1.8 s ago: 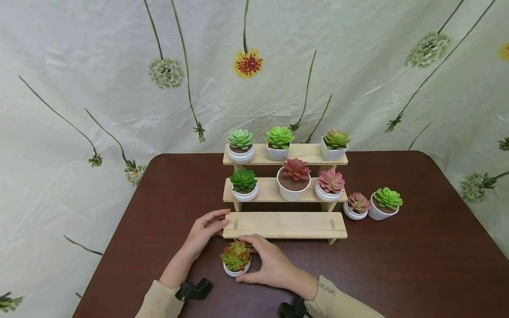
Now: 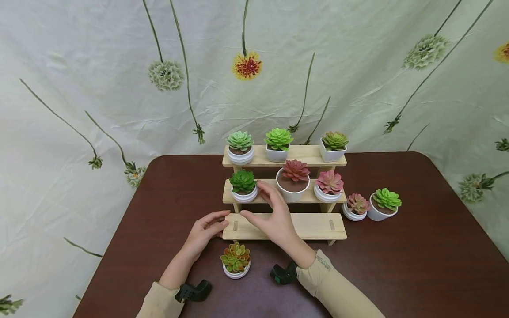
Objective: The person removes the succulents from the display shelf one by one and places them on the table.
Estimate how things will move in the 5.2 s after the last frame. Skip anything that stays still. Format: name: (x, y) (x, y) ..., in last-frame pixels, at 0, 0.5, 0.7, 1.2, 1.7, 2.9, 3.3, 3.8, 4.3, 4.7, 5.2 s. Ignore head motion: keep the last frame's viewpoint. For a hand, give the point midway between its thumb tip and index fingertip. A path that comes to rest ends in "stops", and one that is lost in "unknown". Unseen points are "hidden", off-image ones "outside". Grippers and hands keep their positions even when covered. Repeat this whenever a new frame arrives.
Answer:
dark green succulent in round white pot: (244, 186) (244, 186) (244, 186) (244, 188) (244, 189) (247, 203) (250, 210) (255, 221) (260, 235) (266, 246) (270, 255)
right hand: (240, 197) (236, 189) (235, 188) (235, 191) (235, 192) (238, 205) (239, 213) (243, 223) (248, 238) (253, 247) (257, 256)

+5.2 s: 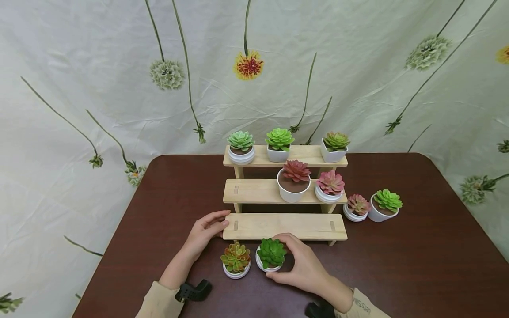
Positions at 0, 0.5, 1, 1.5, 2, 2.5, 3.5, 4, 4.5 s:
right hand: (258, 256) (259, 259) (257, 264) (258, 260) (262, 246) (277, 217) (289, 196) (288, 191) (288, 183)

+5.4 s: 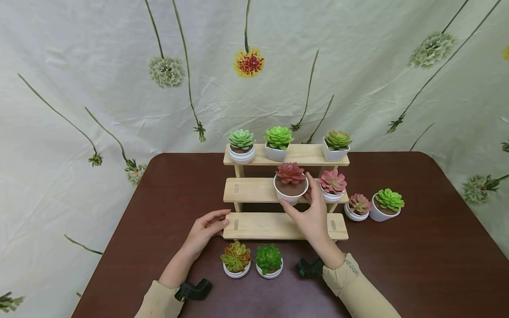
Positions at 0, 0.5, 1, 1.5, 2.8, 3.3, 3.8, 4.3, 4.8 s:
dark red succulent in large white pot: (291, 184) (289, 192) (292, 211) (297, 228) (303, 254) (302, 257) stops
right hand: (284, 186) (281, 196) (284, 214) (287, 230) (292, 255) (291, 258) (289, 260) (289, 258) (297, 250)

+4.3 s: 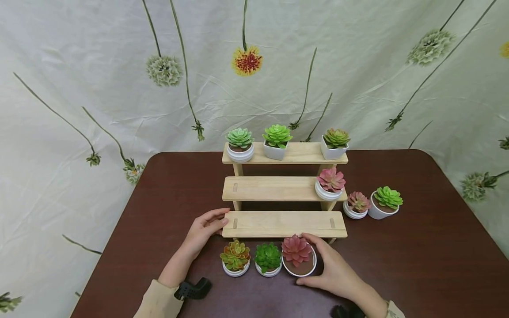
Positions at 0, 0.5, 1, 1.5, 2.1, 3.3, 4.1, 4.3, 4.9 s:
pink succulent in round white pot: (329, 184) (329, 184) (329, 184) (329, 184) (329, 184) (330, 184) (332, 197) (333, 203) (336, 222)
right hand: (289, 256) (296, 249) (311, 226) (327, 209) (332, 195) (323, 186) (324, 202) (325, 208) (326, 224)

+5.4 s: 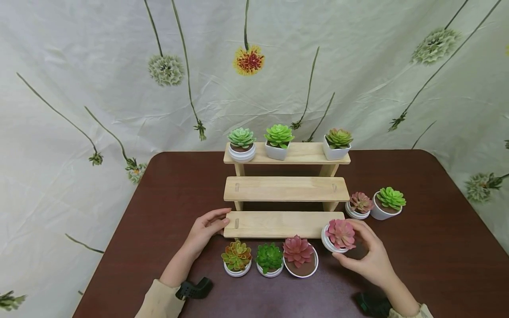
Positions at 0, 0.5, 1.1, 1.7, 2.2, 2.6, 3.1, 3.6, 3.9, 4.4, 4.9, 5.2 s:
pink succulent in round white pot: (338, 236) (337, 247) (334, 258) stops
right hand: (327, 239) (327, 249) (322, 258) (319, 261) (322, 256) (328, 244) (331, 221) (332, 201) (335, 186) (338, 161) (336, 148) (331, 143)

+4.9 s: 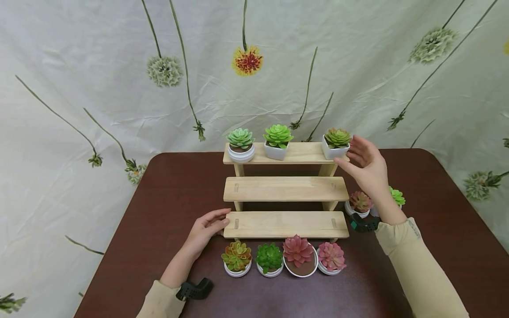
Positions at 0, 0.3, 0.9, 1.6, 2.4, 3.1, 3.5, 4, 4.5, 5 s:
olive green succulent in square white pot: (336, 144) (336, 144) (338, 144) (349, 159) (358, 186) (368, 206) (373, 219) (371, 229) (367, 234) (364, 236)
right hand: (335, 148) (330, 143) (327, 142) (337, 157) (346, 186) (354, 204) (359, 217) (358, 227) (353, 231) (350, 234)

